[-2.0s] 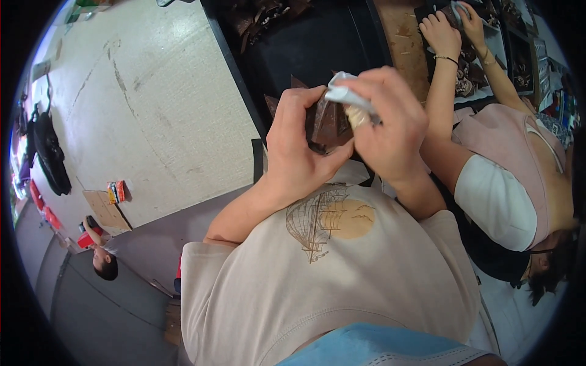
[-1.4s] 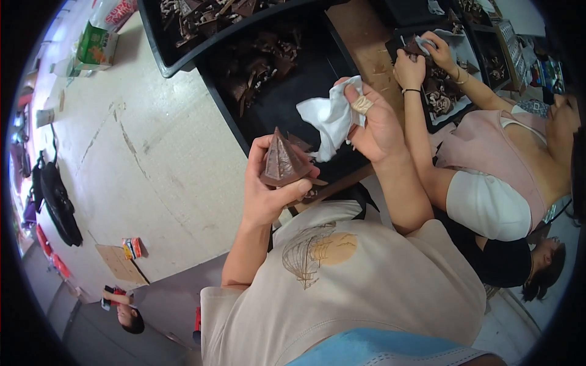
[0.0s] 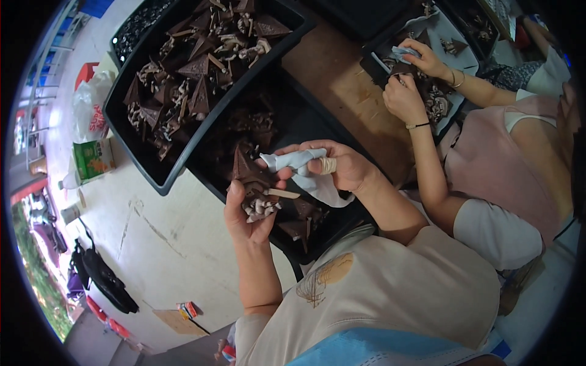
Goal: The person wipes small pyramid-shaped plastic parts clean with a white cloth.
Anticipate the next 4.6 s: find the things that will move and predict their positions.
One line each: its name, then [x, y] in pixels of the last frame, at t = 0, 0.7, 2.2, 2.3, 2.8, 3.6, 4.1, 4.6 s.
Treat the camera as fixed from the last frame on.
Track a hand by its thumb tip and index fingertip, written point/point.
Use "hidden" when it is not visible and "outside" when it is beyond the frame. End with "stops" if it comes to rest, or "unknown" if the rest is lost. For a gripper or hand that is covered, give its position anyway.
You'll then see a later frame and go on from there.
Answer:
white cloth: [304, 169] [356, 12] [345, 43] [323, 110] [286, 238] [298, 273] [301, 278] [295, 276]
brown pyramid-shaped plastic figurine: [251, 181] [254, 168] [251, 211] [256, 217] [288, 247] [287, 244] [278, 250] [278, 246]
left hand: [224, 186]/[253, 157] [225, 168]/[262, 151] [243, 232]/[245, 193] [265, 241]/[250, 198] [316, 259]/[278, 233] [315, 252]/[256, 243] [306, 249]/[233, 240] [306, 246]/[230, 240]
right hand: [309, 165]/[282, 156] [352, 5]/[347, 1] [344, 27]/[336, 24] [325, 94]/[313, 82] [295, 240]/[276, 246] [302, 263]/[286, 269] [306, 269]/[287, 274] [300, 267]/[282, 271]

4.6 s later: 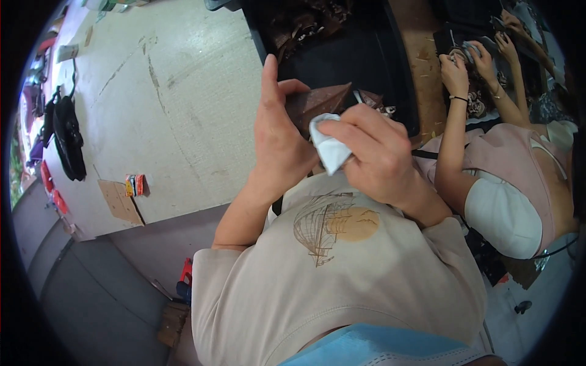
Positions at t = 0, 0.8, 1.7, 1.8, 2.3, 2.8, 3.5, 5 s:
white cloth: [329, 142] [322, 141] [323, 133] [323, 135] [331, 134] [328, 121] [316, 146] [333, 137]
brown pyramid-shaped plastic figurine: [319, 104] [323, 104] [317, 101] [314, 103] [308, 116] [304, 116] [313, 106] [311, 113]
left hand: [337, 129]/[276, 63] [341, 132]/[269, 62] [334, 129]/[270, 67] [332, 130]/[271, 68] [344, 146]/[306, 88] [340, 147]/[308, 98] [349, 152]/[309, 100] [270, 123]/[318, 106]
right hand: [336, 136]/[323, 122] [334, 137]/[321, 122] [337, 127]/[326, 110] [336, 128]/[325, 111] [339, 124]/[331, 110] [335, 124]/[325, 109] [324, 140]/[311, 126] [333, 131]/[327, 120]

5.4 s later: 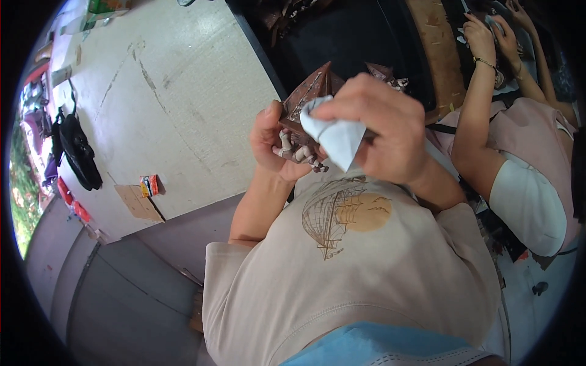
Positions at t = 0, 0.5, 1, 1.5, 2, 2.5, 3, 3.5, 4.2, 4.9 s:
white cloth: [334, 134] [343, 140] [318, 157] [318, 146] [343, 151] [327, 144] [350, 149] [370, 139] [359, 154] [359, 161]
brown pyramid-shaped plastic figurine: [304, 105] [298, 107] [306, 101] [310, 100] [317, 105] [328, 97] [335, 116] [328, 135] [343, 118] [342, 111]
left hand: [257, 106]/[317, 86] [251, 106]/[308, 88] [255, 111]/[306, 94] [242, 105]/[312, 86] [248, 110]/[311, 83] [277, 114]/[315, 103] [312, 112]/[345, 105] [341, 175]/[344, 105] [360, 155]/[341, 112] [355, 144]/[335, 106]
right hand: [328, 129]/[317, 112] [338, 131]/[328, 117] [318, 149]/[310, 132] [330, 134]/[307, 123] [348, 143]/[336, 129] [332, 139]/[321, 122] [345, 144]/[337, 131] [353, 146]/[348, 130] [364, 150]/[351, 137] [357, 151]/[347, 138]

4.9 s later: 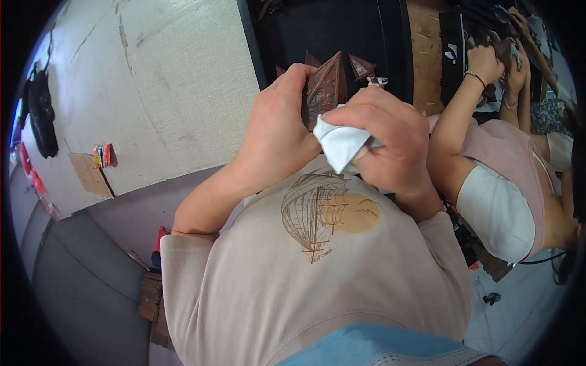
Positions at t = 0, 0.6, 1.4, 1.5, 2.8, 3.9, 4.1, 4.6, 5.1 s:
white cloth: [339, 144] [341, 123] [344, 107] [354, 94] [326, 123] [379, 101] [373, 99] [378, 99] [392, 115]
brown pyramid-shaped plastic figurine: [325, 91] [329, 82] [324, 73] [325, 81] [327, 71] [364, 20] [378, 14] [412, 27] [409, 22]
left hand: [332, 128]/[318, 85] [337, 118]/[319, 66] [349, 126]/[331, 65] [351, 127]/[334, 64] [337, 102]/[320, 56] [364, 3]/[369, 7] outside [413, 9]/[417, 14] [412, 3]/[414, 8]
right hand: [337, 134]/[331, 116] [350, 124]/[342, 105] [357, 108]/[349, 88] [360, 96]/[356, 74] [332, 118]/[327, 102] [374, 98]/[374, 91] [368, 97]/[368, 90] [373, 97]/[372, 90] [387, 109]/[386, 105]

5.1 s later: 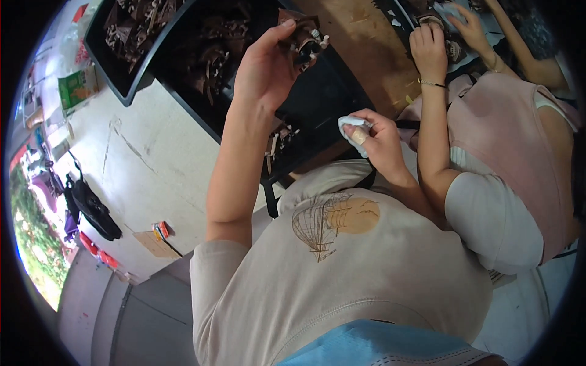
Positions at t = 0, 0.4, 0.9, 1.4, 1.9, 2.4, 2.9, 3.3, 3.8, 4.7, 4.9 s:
white cloth: [353, 131] [354, 134] [352, 142] [351, 143] [333, 137] [330, 129] [262, 187] [252, 160] [247, 186] [249, 187] [247, 172]
brown pyramid-shaped plastic figurine: [304, 41] [307, 85] [343, 37] hidden hidden hidden hidden hidden hidden hidden hidden
brown pyramid-shaped plastic figurine: [283, 134] [283, 134] [283, 134] [283, 134] [283, 123] [260, 151] [242, 167] [225, 185] [214, 171] [220, 170] [219, 159]
left hand: [288, 24]/[302, 19] [306, 75]/[306, 69] [339, 24]/[332, 15] [341, 8]/[350, 9] [296, 126]/[274, 109] [245, 150]/[275, 103] [225, 148]/[262, 135] [210, 152]/[252, 143] [199, 160]/[236, 136] [206, 170]/[237, 143] [205, 162]/[234, 138]
right hand: [345, 129]/[344, 124] [344, 130]/[344, 124] [343, 140]/[343, 133] [343, 139]/[343, 132] [323, 134]/[322, 128] [323, 120]/[321, 111] [273, 170]/[248, 166] [261, 157]/[240, 151] [251, 178]/[231, 174] [254, 170]/[233, 169] [251, 164]/[231, 160]

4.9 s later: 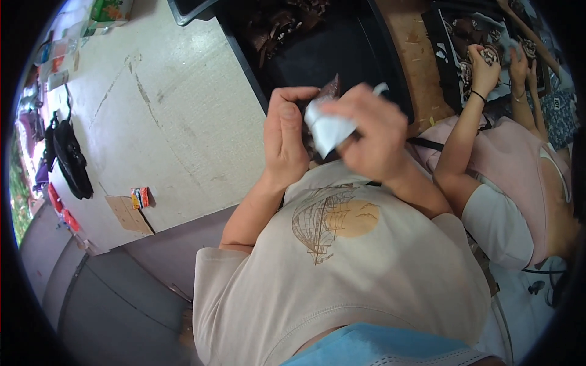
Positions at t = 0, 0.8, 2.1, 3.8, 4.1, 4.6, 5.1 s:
white cloth: [328, 126] [314, 111] [299, 105] [282, 110] [276, 110] [283, 101] [282, 103]
brown pyramid-shaped plastic figurine: [325, 95] [315, 141] [304, 137] [286, 127] [285, 131] [288, 126] [281, 126]
left hand: [282, 102]/[310, 93] [310, 133]/[312, 102] [295, 144]/[292, 102] [306, 140]/[296, 110] [294, 143]/[290, 110] [304, 135]/[286, 99] [309, 136]/[296, 98]
right hand: [327, 122]/[322, 106] [316, 115]/[305, 105] [310, 103]/[301, 92] [291, 115]/[282, 110] [288, 105]/[278, 100] [291, 102]/[274, 96] [290, 106]/[273, 100]

